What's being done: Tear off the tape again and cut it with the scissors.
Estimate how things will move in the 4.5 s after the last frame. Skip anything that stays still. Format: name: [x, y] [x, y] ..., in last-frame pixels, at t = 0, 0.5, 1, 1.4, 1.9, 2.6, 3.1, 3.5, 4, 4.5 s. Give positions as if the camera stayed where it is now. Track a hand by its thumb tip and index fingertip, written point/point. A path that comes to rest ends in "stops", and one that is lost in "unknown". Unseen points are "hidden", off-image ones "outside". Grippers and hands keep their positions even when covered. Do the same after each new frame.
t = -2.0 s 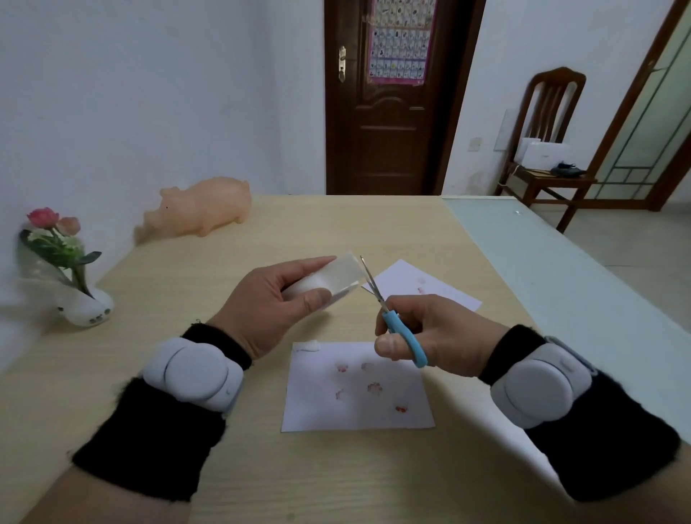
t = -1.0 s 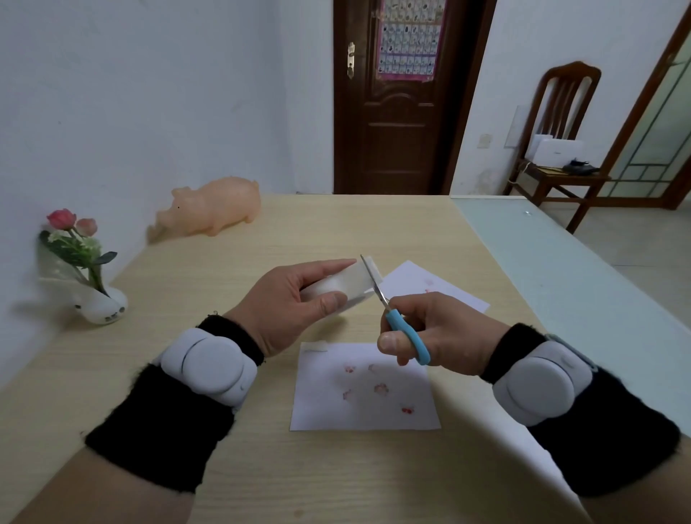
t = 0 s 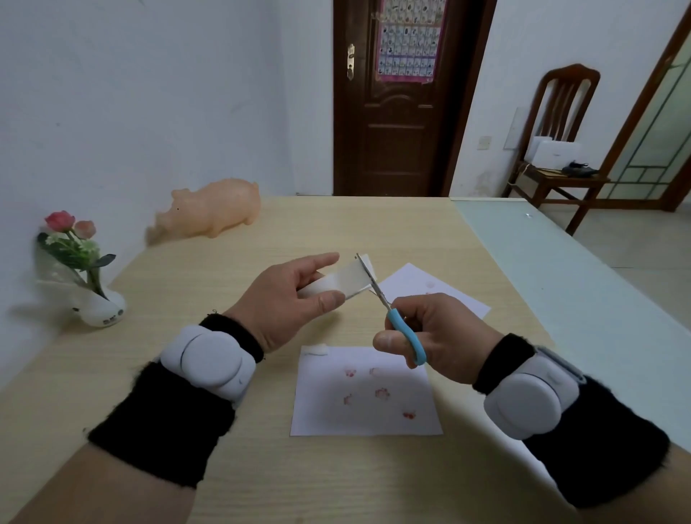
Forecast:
white tape roll: [335, 283] [332, 280] [331, 277] [331, 278] [330, 285] [326, 296] stops
blue-handled scissors: [390, 308] [391, 307] [395, 309] [394, 317] [401, 305] [391, 319] [390, 324] [388, 327] [411, 316] [419, 321]
small white tape strip: [367, 266] [366, 264] [362, 266] [365, 275] [379, 261] [352, 282] [359, 301] [358, 310] [356, 290] [342, 294]
left hand: [343, 294]/[346, 253] [347, 290]/[330, 285] [340, 291]/[323, 284] [339, 295]/[320, 288] [340, 308]/[325, 297] [334, 266]/[344, 267] [350, 298]/[355, 295] [347, 305]/[350, 307] [343, 286]/[347, 292] [329, 291]/[337, 297]
right hand: [366, 337]/[396, 343] [366, 335]/[395, 338] [369, 340]/[405, 338] [374, 350]/[407, 344] [382, 331]/[406, 334] [377, 352]/[393, 323] [379, 352]/[381, 308] [376, 356]/[378, 300] [394, 347]/[425, 309] [398, 350]/[437, 326]

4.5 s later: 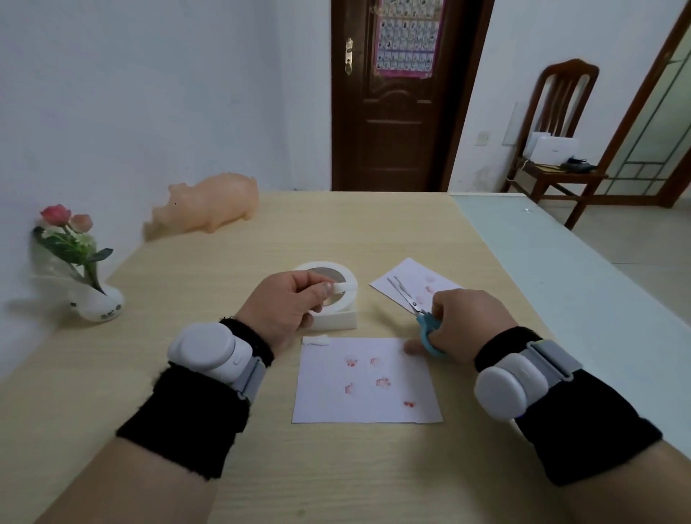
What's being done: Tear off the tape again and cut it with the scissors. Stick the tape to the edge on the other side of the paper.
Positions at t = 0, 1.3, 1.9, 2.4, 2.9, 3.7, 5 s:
small white tape strip: [342, 287] [382, 304] [385, 304] [394, 299] [405, 310] [402, 324] [389, 343]
left hand: [329, 284]/[337, 291] [366, 303]/[373, 307] [368, 304]/[379, 308] [371, 302]/[388, 298] [382, 348]/[396, 341] [374, 377]/[374, 363] [374, 377]/[381, 360]
right hand: [398, 344]/[437, 320] [397, 303]/[399, 308] [395, 307]/[410, 311] [403, 303]/[414, 312] [417, 311]/[426, 317] [411, 322]/[424, 329] [403, 337]/[411, 347]

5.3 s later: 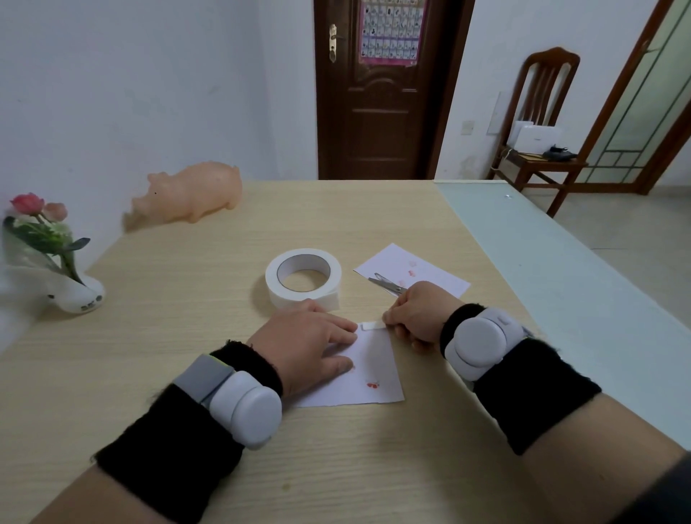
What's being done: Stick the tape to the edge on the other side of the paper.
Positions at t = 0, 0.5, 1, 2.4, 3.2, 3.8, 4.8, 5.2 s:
left hand: [358, 360]/[363, 342] [355, 354]/[380, 324] [354, 356]/[379, 328] [356, 356]/[372, 315] [358, 356]/[370, 315] [355, 353]/[370, 313] [357, 353]/[367, 316] [353, 347]/[369, 338]
right hand: [388, 319]/[396, 331] [390, 319]/[395, 331] [406, 308]/[406, 319] [393, 350]/[368, 312] [390, 359]/[367, 306] [397, 355]/[374, 310] [401, 350]/[376, 312] [405, 346]/[378, 308]

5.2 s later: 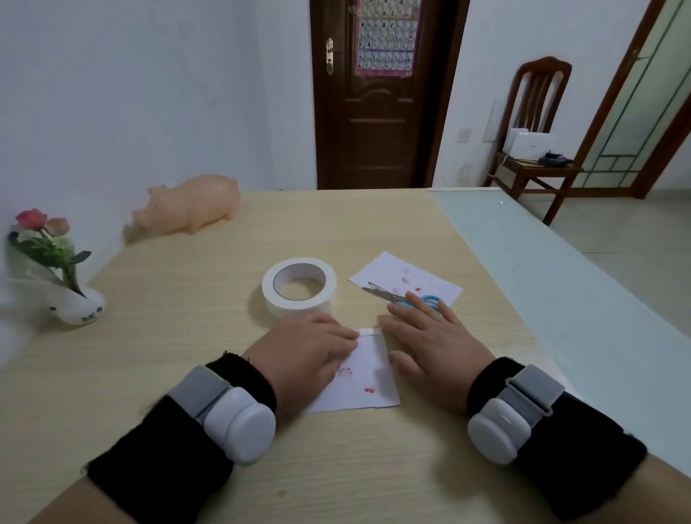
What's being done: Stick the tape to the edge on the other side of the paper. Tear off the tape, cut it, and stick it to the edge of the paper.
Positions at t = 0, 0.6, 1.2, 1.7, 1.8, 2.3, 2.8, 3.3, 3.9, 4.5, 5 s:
white tape roll: [299, 287] [299, 287] [299, 287] [299, 287] [299, 287] [300, 285] [300, 273] [312, 268] [327, 264] [329, 266] [322, 266]
small white tape strip: [369, 332] [360, 323] [340, 430] [366, 424] [363, 426] [330, 407] [296, 388] [290, 397] stops
left hand: [346, 353]/[363, 344] [350, 374]/[363, 341] [344, 352]/[365, 334] [333, 360]/[343, 329] [334, 361]/[340, 330] [312, 311]/[316, 287] [291, 290]/[301, 276] [306, 281]/[314, 271] [330, 288]/[339, 274] [333, 289]/[339, 276] [325, 279]/[325, 267]
right hand: [396, 352]/[372, 315] [362, 371]/[365, 359] [358, 388]/[366, 345] [377, 358]/[366, 343] [384, 362]/[375, 334] [368, 394]/[378, 365] [371, 377]/[359, 354] [366, 337]/[353, 337] [360, 267]/[350, 261] [364, 272]/[361, 270] [362, 274]/[366, 279]

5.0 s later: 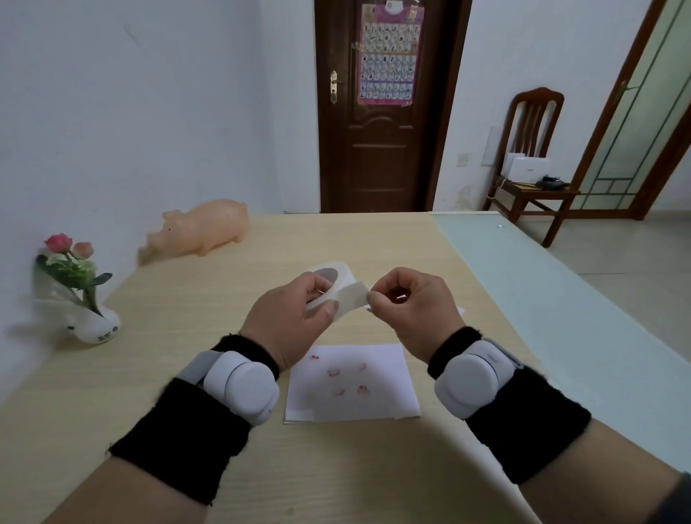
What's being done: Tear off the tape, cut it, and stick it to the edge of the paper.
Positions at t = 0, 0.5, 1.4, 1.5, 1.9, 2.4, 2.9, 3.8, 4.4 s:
white tape roll: [330, 288] [315, 285] [311, 292] [312, 292] [318, 286] [323, 292] [323, 296] [324, 295] [322, 289]
blue-handled scissors: [408, 323] [408, 323] [406, 319] [411, 318] [393, 299] [372, 316] [368, 315] [371, 311] [373, 315]
left hand: [333, 302]/[332, 290] [321, 293]/[333, 270] [310, 293]/[328, 274] [309, 291]/[327, 273] [317, 282]/[332, 269] [320, 284]/[340, 271] [321, 290]/[342, 276] [320, 284]/[341, 269] [318, 284]/[335, 265]
right hand: [369, 296]/[372, 302] [426, 293]/[423, 285] [420, 321]/[420, 313] [426, 323]/[421, 310] [375, 324]/[376, 319] [363, 345]/[354, 345] [358, 344]/[350, 343] [353, 336]/[370, 346] [355, 336]/[385, 345]

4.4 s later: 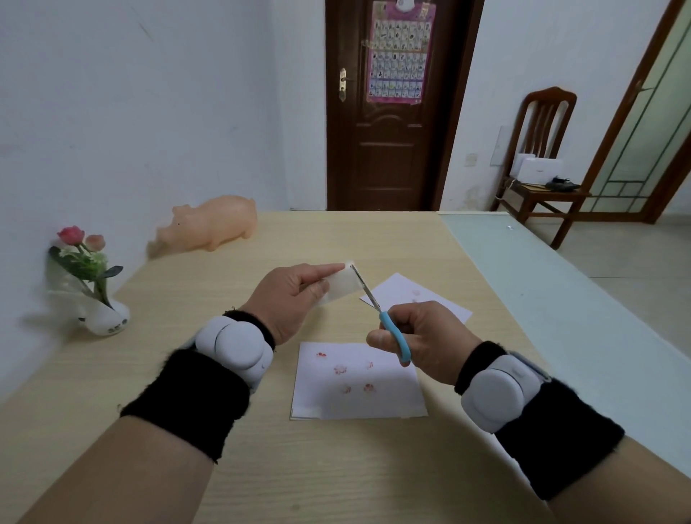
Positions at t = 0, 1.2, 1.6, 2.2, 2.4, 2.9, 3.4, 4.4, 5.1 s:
white tape roll: [334, 285] [307, 298] [327, 318] stops
blue-handled scissors: [382, 313] [393, 312] [382, 325] [380, 327] [379, 329] [418, 313] [422, 320] hidden hidden
small white tape strip: [356, 273] [373, 273] [357, 300] [353, 308] [352, 313] [341, 288] [342, 299] [335, 310] [326, 316]
left hand: [327, 281]/[344, 262] [320, 317]/[325, 295] [329, 267]/[339, 268] [343, 301]/[348, 301] [342, 304]/[345, 308] [327, 289]/[335, 293] [325, 298]/[334, 302] [315, 306]/[326, 311] [310, 310]/[322, 314]
right hand: [363, 334]/[393, 344] [374, 339]/[388, 327] [371, 359]/[381, 318] [372, 357]/[372, 303] [373, 357]/[372, 302] [410, 330]/[436, 328] [424, 341]/[442, 338] [347, 309]/[352, 317] [333, 314]/[342, 321]

